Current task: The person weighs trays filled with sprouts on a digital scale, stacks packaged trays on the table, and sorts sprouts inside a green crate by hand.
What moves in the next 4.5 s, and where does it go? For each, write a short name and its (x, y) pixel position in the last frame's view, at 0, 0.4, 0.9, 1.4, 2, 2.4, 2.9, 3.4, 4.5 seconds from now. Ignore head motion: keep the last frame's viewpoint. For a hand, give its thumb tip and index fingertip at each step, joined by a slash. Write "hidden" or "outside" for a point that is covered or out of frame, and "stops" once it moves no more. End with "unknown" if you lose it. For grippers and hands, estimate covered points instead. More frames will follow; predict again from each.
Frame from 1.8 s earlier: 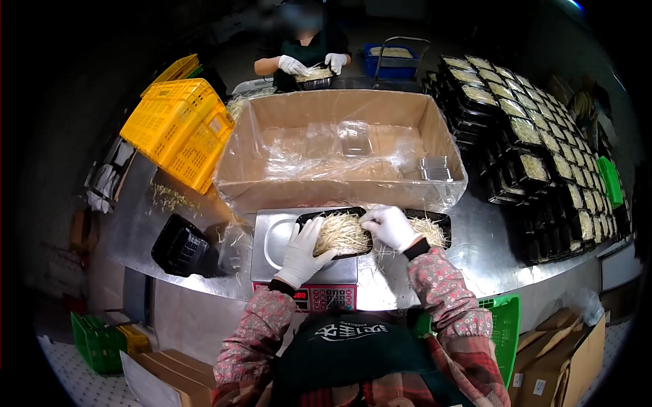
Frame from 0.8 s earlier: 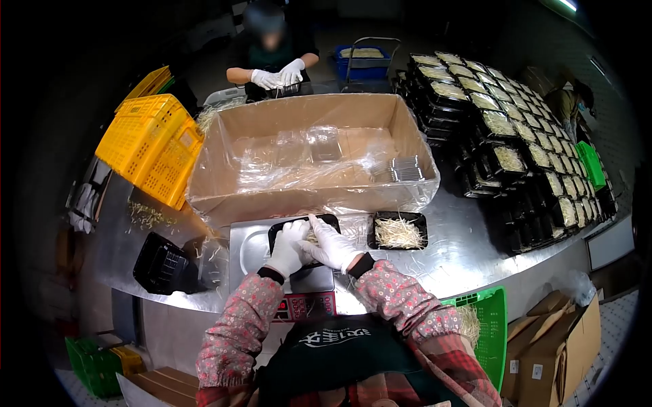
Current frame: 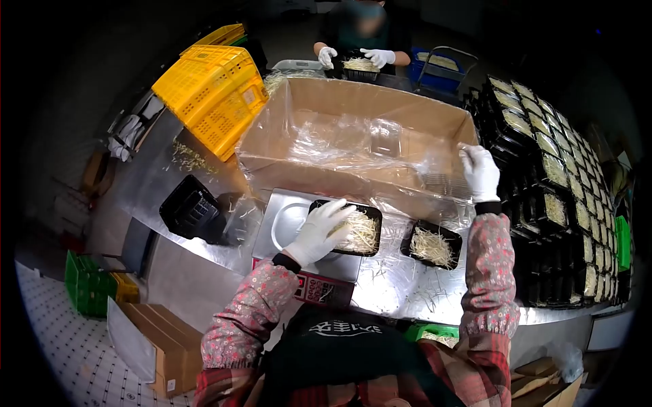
black tray of sprouts: (346, 228) (341, 229) (344, 228) (344, 227) (403, 271) (561, 210) (590, 278) stops
clear plastic lid: (444, 169) (341, 227) (344, 226) (344, 225) (406, 270) (562, 209) (591, 278) stops
left hand: (346, 232)/(352, 210) (301, 233)/(293, 211) (316, 204)/(316, 203) (311, 228)/(309, 225) (369, 253)/(373, 239) (359, 226)/(359, 211) (312, 227)/(300, 206) (402, 333)/(422, 313) (420, 354)/(449, 347)
right hand: (463, 153)/(463, 147) (373, 242)/(375, 220) (372, 208)/(374, 206) (369, 240)/(381, 235) (422, 270)/(425, 255) (570, 221)/(569, 226) (563, 243)/(555, 242) (478, 403)/(478, 399) (428, 366)/(442, 367)

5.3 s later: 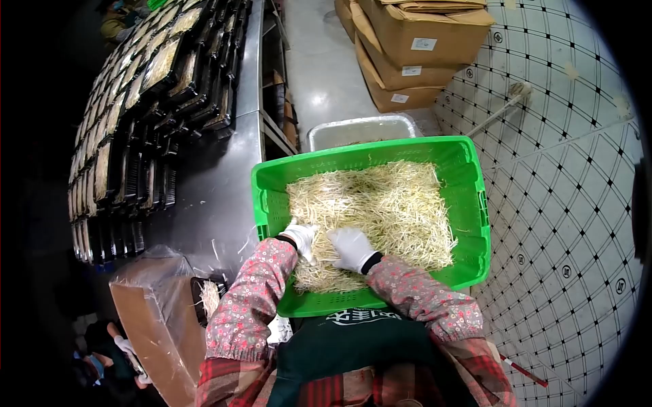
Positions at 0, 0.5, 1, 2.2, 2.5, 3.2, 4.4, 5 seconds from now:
handful of sprouts: hidden (325, 243) (387, 186) hidden hidden (393, 231) (429, 194) (387, 224)
left hand: (310, 267)/(316, 227) (313, 260)/(316, 227) (368, 190)/(370, 166) (382, 199)/(372, 176) (398, 284)/(388, 246) (382, 246)/(375, 210) (380, 247)/(378, 233) (359, 241)/(345, 221)
right hand: (337, 261)/(333, 240) (336, 257)/(335, 230) (398, 195)/(394, 170) (395, 199)/(393, 185) (422, 280)/(409, 243) (410, 245)/(403, 209) (439, 200)/(437, 195) (395, 244)/(395, 195)

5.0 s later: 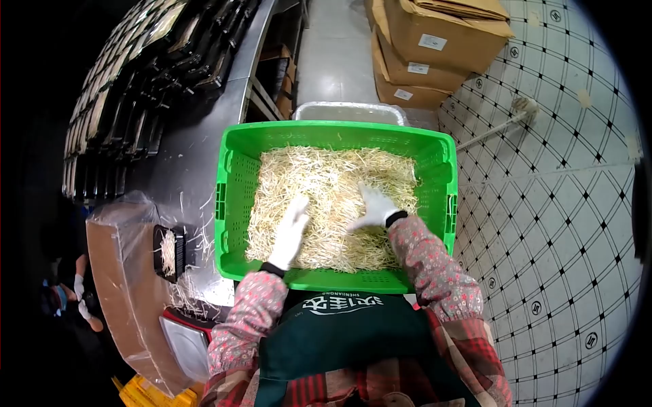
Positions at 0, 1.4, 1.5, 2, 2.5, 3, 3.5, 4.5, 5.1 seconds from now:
black tray of sprouts: (169, 251) (170, 263) (165, 278) (175, 348) (176, 351) (175, 350) (177, 348) (168, 361) (168, 361)
black tray of sprouts: hidden hidden hidden hidden hidden hidden hidden outside (125, 375)
handful of sprouts: (346, 209) (289, 207) (209, 244) (169, 368) (169, 362) (168, 354) (171, 350) (162, 371) (162, 371)
left hand: (307, 217)/(299, 194) (159, 287)/(161, 287) (153, 301)/(150, 297) (180, 364)/(173, 358) (174, 362)/(161, 358) (176, 357)/(164, 353) (179, 357)/(171, 351) outside (144, 371)/(137, 367)
right hand: (349, 230)/(362, 181) (295, 235)/(291, 199) (229, 268)/(213, 228) (176, 358)/(164, 356) (183, 355)/(163, 346) (162, 337)/(162, 333) (166, 334)/(164, 332) (144, 280)/(137, 277) (119, 347)/(98, 351)

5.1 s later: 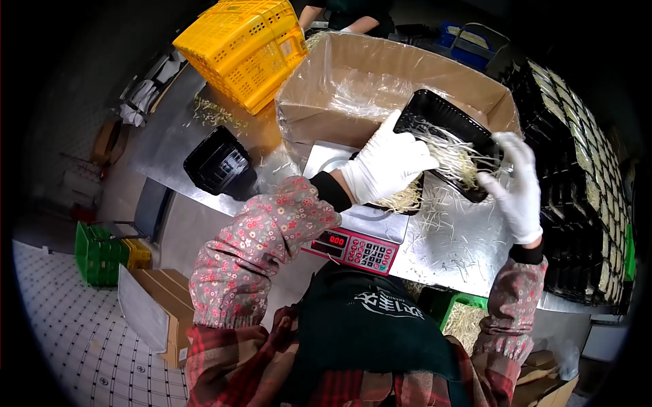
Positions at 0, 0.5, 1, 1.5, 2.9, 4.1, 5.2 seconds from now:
black tray of sprouts: (392, 189) (392, 189) (389, 182) (394, 187) (396, 186) (391, 186) (378, 190)
black tray of sprouts: (448, 144) (476, 216) (467, 218) stops
handful of sprouts: (399, 195) (399, 195) (402, 181) (409, 190) (406, 187) (401, 190) (379, 190)
left hand: (419, 167)/(434, 165) (368, 168)/(364, 133) (395, 207)/(398, 165) (399, 213)/(400, 168) (403, 201)/(402, 163) (405, 190)/(408, 177) (350, 163)/(349, 157)
right hand: (485, 175)/(505, 131) (494, 230)/(500, 219) (391, 191)/(417, 173) (446, 176)/(449, 181) (423, 174)/(440, 154) (491, 147)/(492, 148) (410, 167)/(406, 167)

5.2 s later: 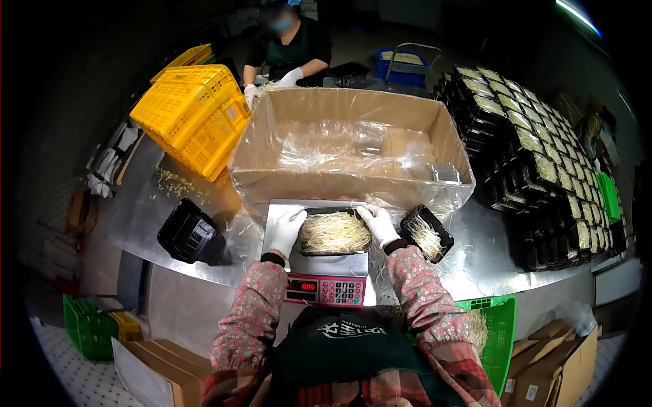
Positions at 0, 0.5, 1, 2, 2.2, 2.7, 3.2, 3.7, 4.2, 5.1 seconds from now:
black tray of sprouts: (334, 233) (334, 232) (367, 234) (511, 226) stops
clear plastic lid: (334, 231) (334, 231) (369, 232) (512, 224) stops
handful of sprouts: (334, 233) (334, 233) (368, 234) (512, 226) stops
handful of sprouts: hidden hidden hidden hidden hidden hidden hidden hidden (440, 335) (455, 365)
left hand: (303, 215)/(302, 210) (300, 236)/(294, 232) (332, 247)/(325, 242) (368, 229)/(364, 221) (374, 240)/(375, 225) (368, 229)/(363, 209) (451, 330)/(469, 315) (437, 342)/(459, 325) (427, 331)/(447, 326) (449, 357)/(459, 352)
right hand: (358, 206)/(355, 206) (365, 229)/(371, 231) (399, 255)/(406, 252) (514, 240)/(510, 242) (503, 249)/(503, 247) (488, 404)/(490, 402) (420, 379)/(450, 378) (468, 370)/(490, 367) (435, 345)/(444, 346) (452, 379)/(462, 368)

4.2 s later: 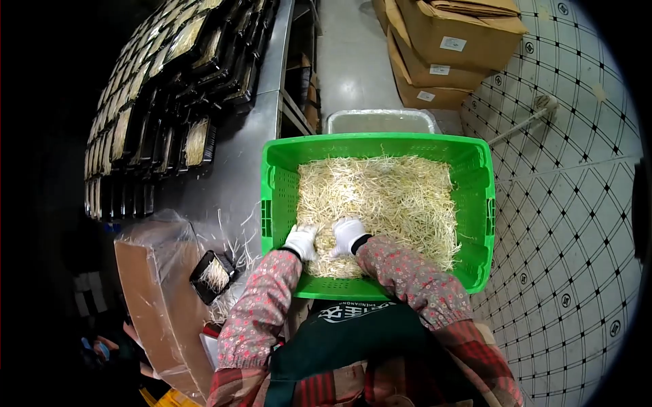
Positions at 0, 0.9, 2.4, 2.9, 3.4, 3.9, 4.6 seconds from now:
handful of sprouts: (324, 241) (348, 252) (395, 234) (410, 199) (398, 216) (406, 192) (373, 228)
left hand: (316, 260)/(317, 224) (334, 266)/(334, 239) (379, 250)/(374, 225) (364, 259)/(382, 235) (392, 236)/(382, 191) (380, 245)/(387, 214) (301, 236)/(307, 224)
right hand: (332, 254)/(341, 232) (367, 261)/(356, 238) (413, 243)/(404, 218) (414, 205)/(416, 190) (412, 239)/(411, 197) (415, 204)/(415, 193) (380, 251)/(387, 206)

